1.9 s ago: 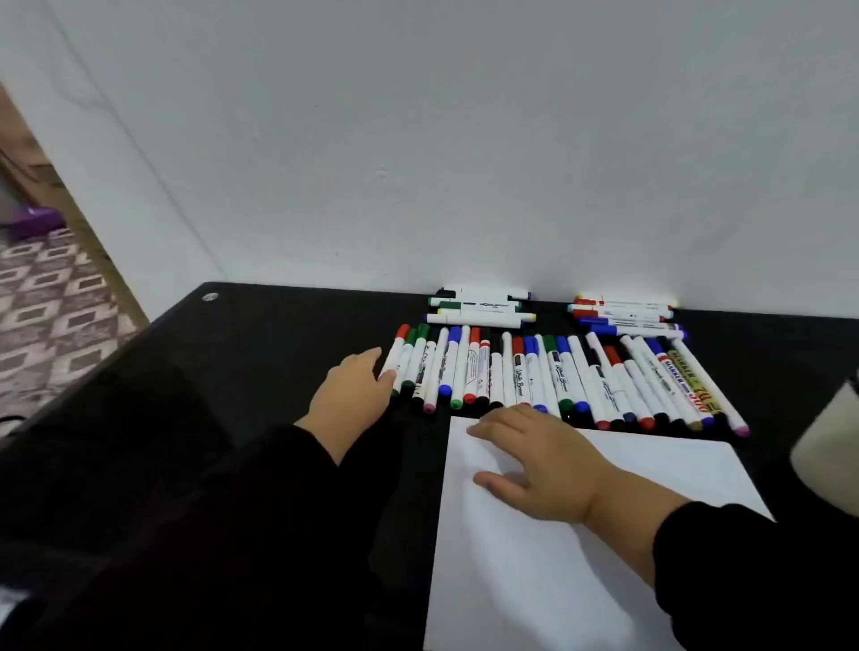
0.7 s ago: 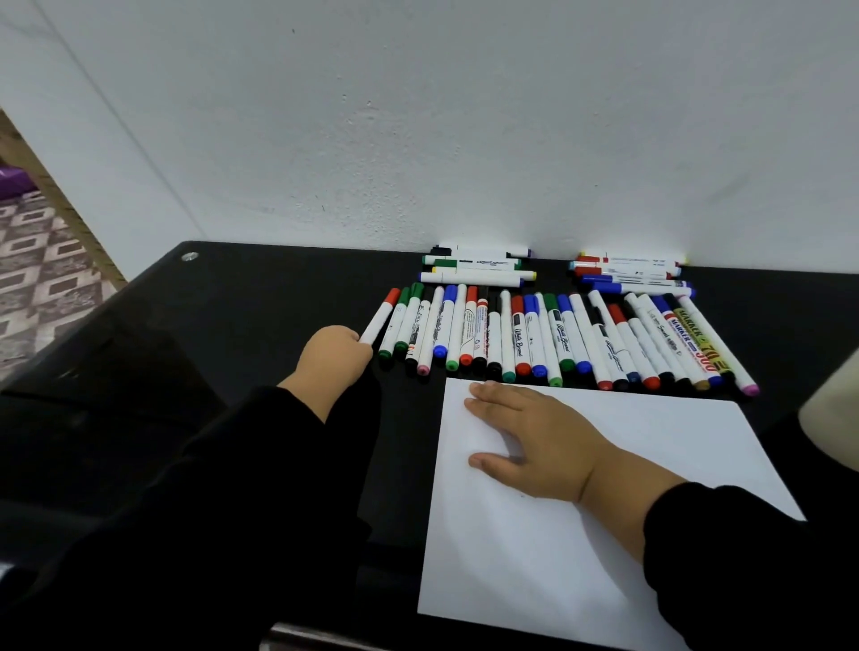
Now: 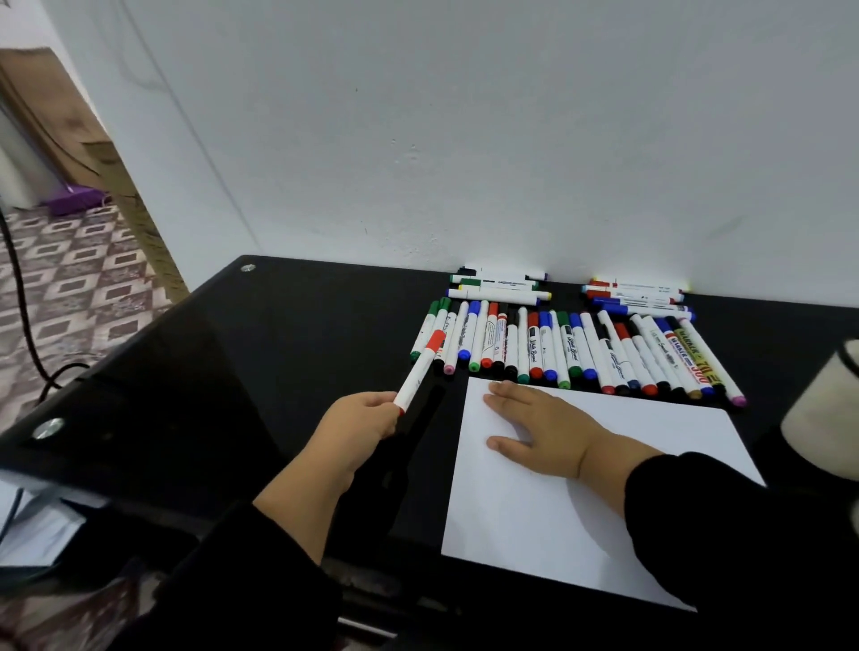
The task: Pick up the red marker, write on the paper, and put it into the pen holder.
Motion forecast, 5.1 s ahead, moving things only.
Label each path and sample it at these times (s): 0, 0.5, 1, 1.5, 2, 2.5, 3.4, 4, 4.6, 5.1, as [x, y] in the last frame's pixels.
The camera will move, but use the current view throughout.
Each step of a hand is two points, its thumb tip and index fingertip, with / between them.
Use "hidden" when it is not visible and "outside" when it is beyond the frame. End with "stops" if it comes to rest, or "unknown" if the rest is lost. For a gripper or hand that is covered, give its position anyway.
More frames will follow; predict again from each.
red marker with white barrel: [417, 375] [518, 404] [548, 402] [565, 380] [569, 374] [580, 403] [584, 402] [618, 393] [562, 350] [535, 369]
red marker cap: [436, 341] [544, 370] [576, 365] [537, 377] [529, 386] [540, 422] [547, 425] [513, 417] [446, 395] [444, 392]
left hand: [394, 413]/[407, 394] [481, 444]/[499, 434] [518, 435]/[525, 416] [524, 353]/[523, 377] [516, 382]/[519, 391] [535, 417]/[541, 435] [539, 410]/[541, 457] [514, 411]/[508, 424] [449, 388]/[440, 370] [444, 384]/[437, 367]
right hand: [486, 436]/[482, 385] [543, 388]/[543, 405] [546, 383]/[541, 401] [574, 373]/[559, 352] [593, 375]/[612, 382] [581, 393]/[566, 405] [576, 378]/[563, 402] [612, 374]/[606, 398] [530, 342]/[524, 346] [503, 352]/[515, 374]

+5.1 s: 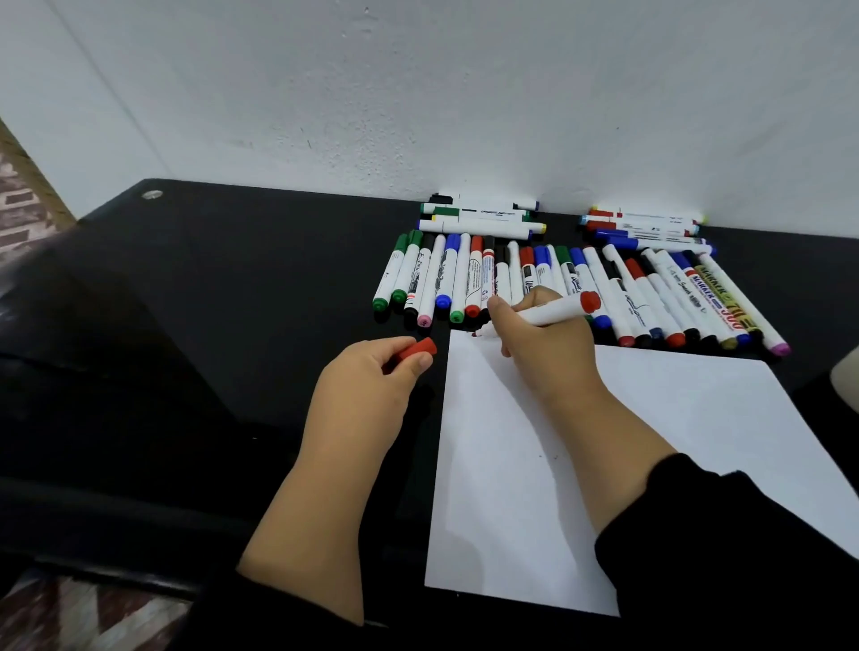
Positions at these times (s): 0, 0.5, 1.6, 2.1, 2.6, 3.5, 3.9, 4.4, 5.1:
red marker with white barrel: [540, 315] [521, 318] [536, 316] [548, 314] [549, 312] [550, 316] [509, 313] [507, 312] [509, 322]
red marker cap: [419, 350] [421, 345] [425, 347] [426, 347] [428, 351] [458, 349] [443, 341] [449, 341] [461, 340]
left hand: [419, 340]/[408, 317] [421, 338]/[413, 316] [426, 341]/[414, 316] [428, 341]/[416, 317] [431, 346]/[418, 316] [465, 351]/[468, 329] [449, 341]/[447, 315] [448, 340]/[459, 326] [468, 335]/[465, 319]
right hand: [496, 295]/[513, 323] [473, 303]/[496, 328] [496, 308]/[514, 328] [510, 310]/[527, 329] [514, 313]/[533, 327] [492, 297]/[523, 325] [493, 297]/[492, 318] [491, 303]/[488, 319] [533, 312]/[530, 269]

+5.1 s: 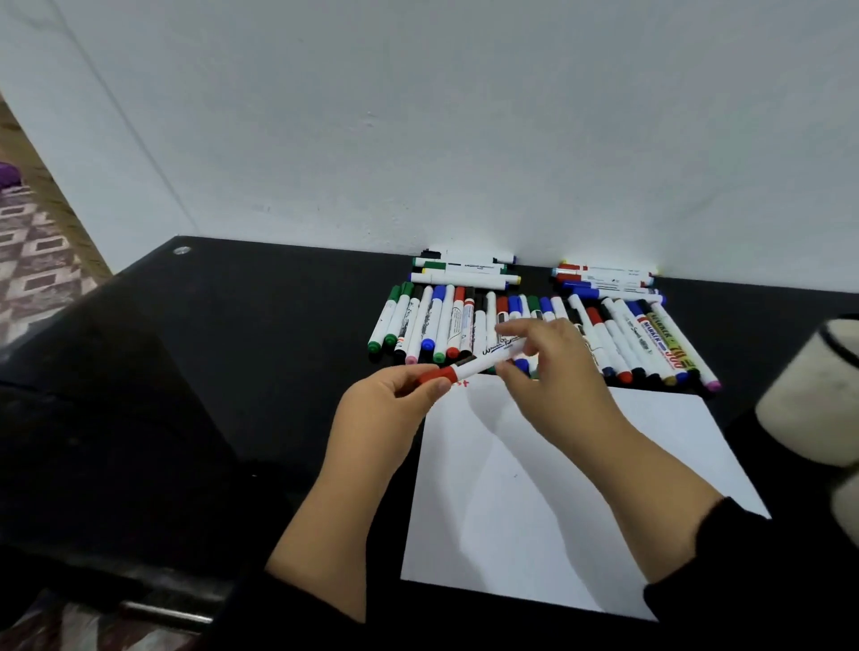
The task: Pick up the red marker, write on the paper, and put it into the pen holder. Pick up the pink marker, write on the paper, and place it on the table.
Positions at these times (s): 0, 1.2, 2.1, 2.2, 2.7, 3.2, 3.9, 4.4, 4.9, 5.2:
red marker with white barrel: [481, 362] outside outside [858, 345] outside outside stops
white marker with pink end: [686, 345] [686, 345] [686, 345] [686, 345] [686, 345] [686, 345] [686, 345] [697, 341] [690, 345] [619, 398]
red marker cap: [440, 377] outside [856, 338] [856, 339] outside outside stops
white marker cap: hidden hidden hidden hidden hidden hidden hidden [689, 315] [660, 301] [558, 376]
left hand: [443, 373]/[442, 360] [645, 447]/[632, 390] [643, 446]/[634, 389] [644, 445]/[634, 390] [649, 448]/[633, 390] [653, 449]/[633, 392] [655, 446]/[629, 383] [649, 448]/[627, 386] [626, 377]/[600, 341] [548, 345]/[553, 345]
right hand: [496, 355]/[494, 320] outside outside outside [858, 329]/outside [745, 346]/[744, 318] [710, 386]/[705, 357] [723, 376]/[723, 366] [748, 397]/[738, 377] [709, 426]/[698, 410]

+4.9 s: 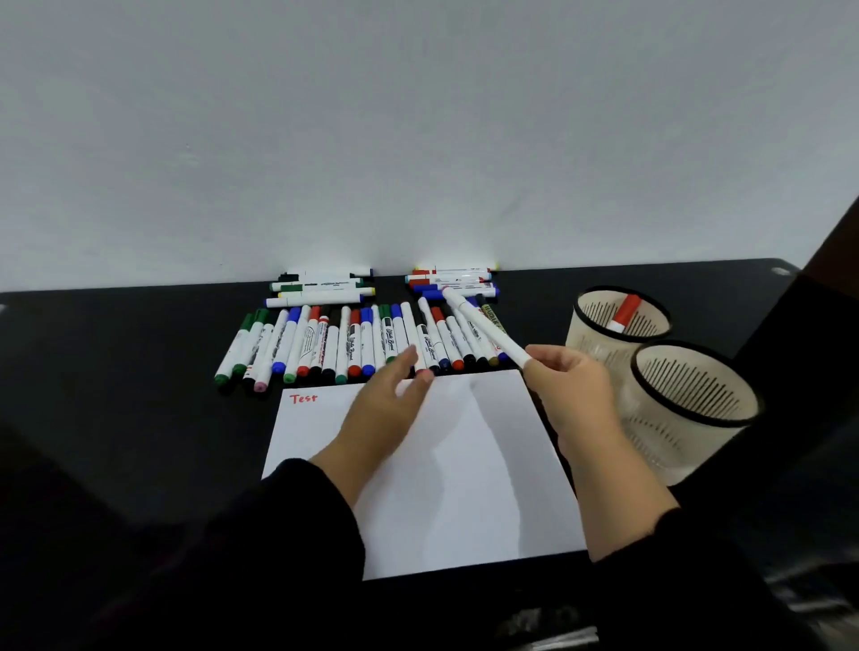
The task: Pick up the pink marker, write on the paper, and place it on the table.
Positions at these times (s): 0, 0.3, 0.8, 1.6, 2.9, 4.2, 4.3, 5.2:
white marker with pink end: [490, 330] [433, 387] [425, 404] [411, 394] [366, 350] [353, 371] [359, 367] [361, 367]
white marker cap: [454, 298] [372, 378] [361, 418] [361, 438] [252, 409] [242, 403] stops
left hand: [431, 368]/[417, 339] [356, 352]/[366, 351] [349, 410]/[356, 407] [358, 429]/[369, 461] [245, 406]/[253, 411] [239, 401]/[241, 405] stops
right hand: [525, 366]/[519, 351] [493, 396]/[482, 385] [425, 387]/[425, 397] [386, 382]/[380, 403] [316, 351]/[318, 372] [309, 373]/[323, 392] [314, 369]/[326, 388] [327, 374]/[333, 392]

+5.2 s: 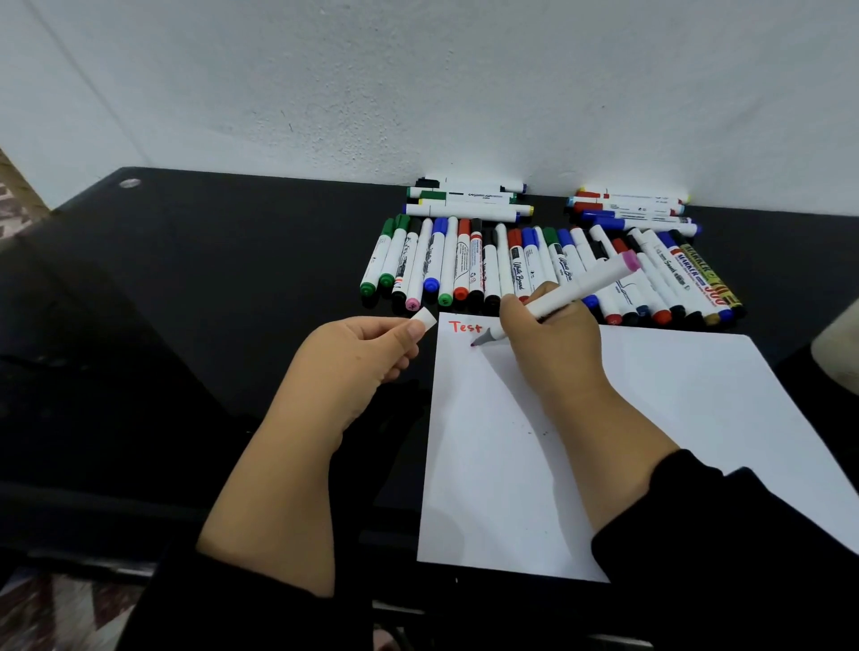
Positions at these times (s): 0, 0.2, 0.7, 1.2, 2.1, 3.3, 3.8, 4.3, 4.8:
white marker with pink end: [560, 297] [573, 294] [576, 291] [541, 296] [545, 304] outside outside outside outside
white marker cap: [423, 319] [425, 321] [436, 333] [448, 331] [456, 338] hidden hidden hidden hidden
left hand: [417, 318]/[423, 324] [420, 320]/[423, 325] [434, 333]/[439, 327] [452, 329]/[460, 319] [445, 329]/[460, 337] [738, 436]/[653, 337] [726, 438]/[649, 341] stops
right hand: [510, 299]/[528, 324] [520, 296]/[539, 317] [518, 273]/[542, 303] [470, 293]/[497, 304] [475, 316]/[500, 317] outside outside outside outside

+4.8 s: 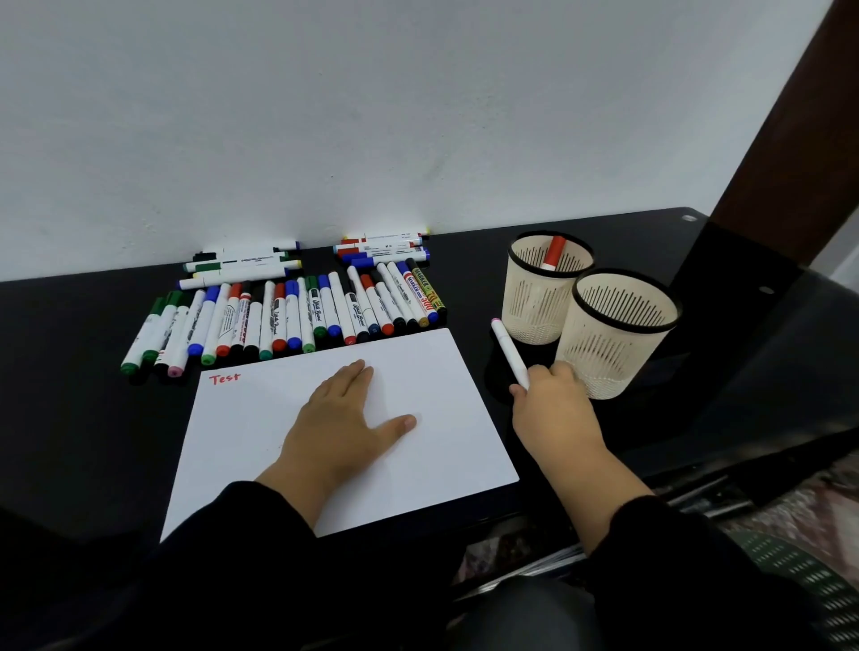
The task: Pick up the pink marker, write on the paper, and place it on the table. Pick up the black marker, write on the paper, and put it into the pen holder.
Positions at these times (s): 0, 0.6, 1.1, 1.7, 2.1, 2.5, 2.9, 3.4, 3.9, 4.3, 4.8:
black marker with yellow-green barrel: [427, 289] [427, 289] [427, 289] [438, 290] [421, 291] [360, 360] [327, 376] [333, 360] [318, 360] [374, 332] [336, 351]
black marker cap: hidden hidden hidden [424, 268] [390, 261] [297, 376] [270, 408] [277, 406] [262, 414] [225, 422] [181, 397]
left hand: [411, 407]/[366, 352] [412, 405]/[367, 352] [411, 403]/[368, 348] [410, 406]/[367, 350] [394, 385]/[361, 345] [259, 339]/[275, 350] [256, 394]/[270, 417] [268, 391]/[282, 422] [256, 397]/[279, 432] [216, 420]/[232, 433] [174, 392]/[180, 412]
right hand: [515, 377]/[531, 374] [503, 354]/[518, 342] [447, 310]/[427, 288] [454, 312]/[458, 305] [441, 316]/[436, 304] [415, 338]/[394, 342] [357, 339]/[340, 351] [290, 359]/[294, 385] [280, 352]/[280, 374] [342, 328]/[349, 345] [295, 342]/[290, 364]

